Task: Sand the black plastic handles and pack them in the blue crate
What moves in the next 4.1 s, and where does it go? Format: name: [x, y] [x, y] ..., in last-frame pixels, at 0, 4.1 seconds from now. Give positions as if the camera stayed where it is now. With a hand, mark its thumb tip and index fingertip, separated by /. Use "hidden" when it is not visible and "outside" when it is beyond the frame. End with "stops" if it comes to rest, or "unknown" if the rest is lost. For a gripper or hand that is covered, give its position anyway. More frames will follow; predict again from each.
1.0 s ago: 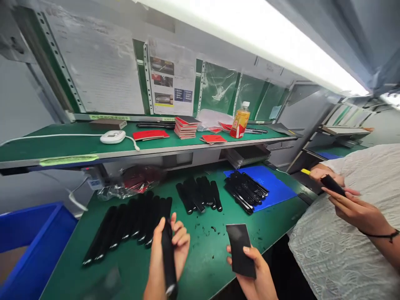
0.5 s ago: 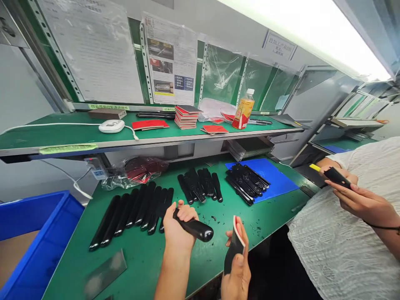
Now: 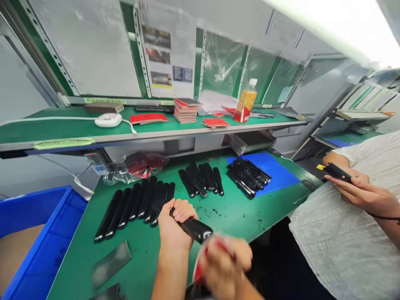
red and grey sanding pad: [205, 262] [236, 233]
right hand: [229, 222]/[244, 197] [233, 248]/[237, 228]

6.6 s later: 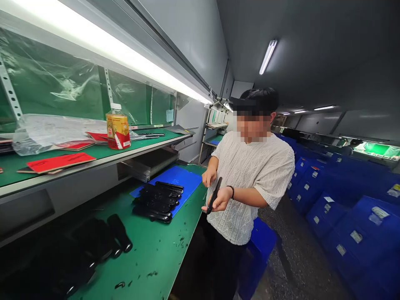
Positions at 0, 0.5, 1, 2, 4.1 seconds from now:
right hand: [210, 186]/[203, 185] [200, 187]/[187, 188] outside outside [215, 167]/[211, 172]

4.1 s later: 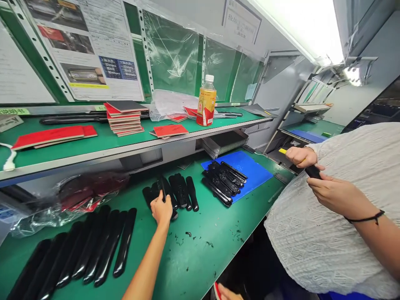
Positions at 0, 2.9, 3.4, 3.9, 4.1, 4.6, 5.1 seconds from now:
red and grey sanding pad: [217, 292] [210, 275] [220, 230] [208, 290] outside [195, 237] outside
black plastic handle: hidden hidden hidden [134, 267] [137, 267] outside [122, 283]
right hand: [324, 179]/[314, 184] outside/[201, 270] [219, 242]/[206, 226] [217, 287]/[205, 258] outside [191, 262]/[191, 235] outside/[179, 291]

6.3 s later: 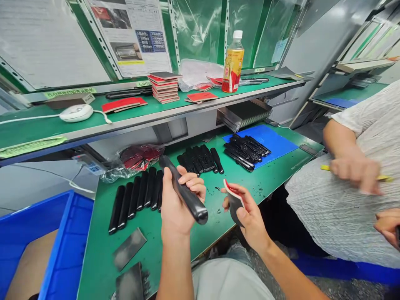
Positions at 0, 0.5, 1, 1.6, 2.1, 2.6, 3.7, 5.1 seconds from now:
red and grey sanding pad: [234, 203] [225, 233] [398, 77] [233, 230] [226, 217] [190, 291] [217, 212] [290, 180]
black plastic handle: [183, 190] [193, 190] [197, 180] [190, 199] [191, 199] [178, 201] [174, 202] [191, 173]
left hand: [170, 171]/[181, 168] [195, 167]/[201, 164] [207, 167]/[212, 164] [176, 179]/[184, 171] [182, 180]/[183, 177] [169, 185]/[168, 179] [161, 186]/[162, 186] [243, 157]/[243, 155]
right hand: [240, 208]/[231, 188] [237, 261]/[222, 248] unknown

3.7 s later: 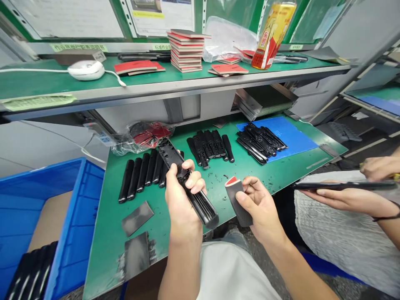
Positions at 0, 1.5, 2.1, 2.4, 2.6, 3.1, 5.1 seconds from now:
red and grey sanding pad: [238, 202] [327, 180] [291, 207] [265, 205] [259, 214] [225, 228] [289, 216]
black plastic handle: [188, 183] [201, 158] [201, 158] [201, 158] [201, 158] [201, 158] hidden
black plastic handle: hidden [256, 150] [262, 174] [252, 189] [227, 192] [221, 194] [229, 183]
left hand: [178, 165]/[181, 165] [259, 149]/[259, 147] [250, 165]/[252, 163] [240, 180]/[234, 171] [226, 175]/[225, 173] [223, 172]/[223, 171] [274, 196]/[270, 195]
right hand: [241, 193]/[245, 187] [386, 170]/[370, 162] outside outside [346, 184]/[334, 159] [235, 237]/[220, 230] [303, 207]/[273, 197]

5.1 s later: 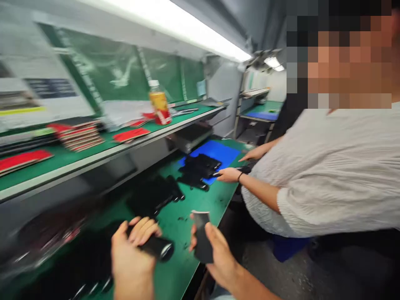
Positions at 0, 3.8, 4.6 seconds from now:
red and grey sanding pad: [202, 237] hidden [187, 242]
black plastic handle: [147, 242] [134, 264] [167, 279]
left hand: [191, 226]/[193, 224] [119, 240]/[118, 255] [178, 275]/[177, 257]

